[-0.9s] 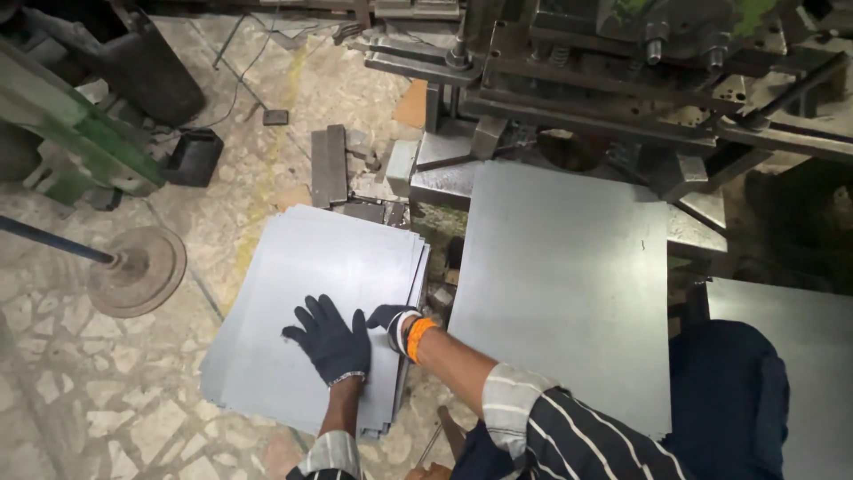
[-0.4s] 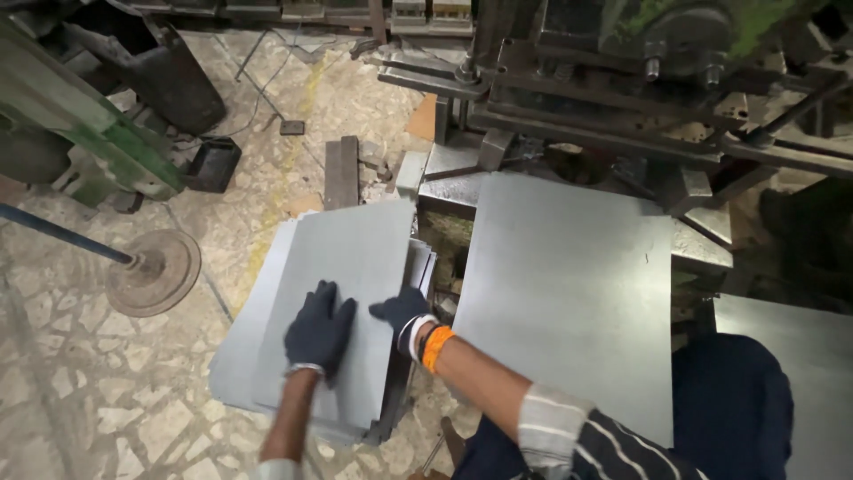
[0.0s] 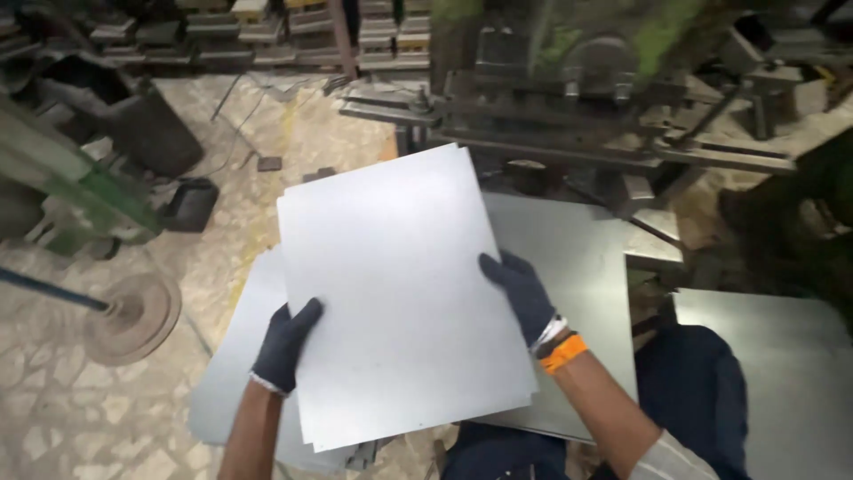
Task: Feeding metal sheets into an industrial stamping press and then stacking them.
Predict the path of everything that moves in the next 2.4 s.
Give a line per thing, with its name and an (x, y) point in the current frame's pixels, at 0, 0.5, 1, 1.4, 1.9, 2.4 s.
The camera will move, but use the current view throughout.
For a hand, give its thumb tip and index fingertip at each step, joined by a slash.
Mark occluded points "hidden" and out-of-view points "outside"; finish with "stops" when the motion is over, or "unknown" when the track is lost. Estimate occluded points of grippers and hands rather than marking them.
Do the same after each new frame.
gray metal sheet with notched corners: (397, 293) (549, 249) (556, 190) stops
left hand: (323, 305)/(316, 302) (469, 234)/(456, 223) (486, 174)/(477, 168) (495, 158)/(474, 158) (497, 159)/(474, 162) (488, 154)/(473, 165)
right hand: (470, 261)/(482, 254) (635, 240)/(650, 226) (639, 172)/(646, 164) (631, 165)/(639, 156) (636, 163)/(644, 155) (644, 160)/(635, 164)

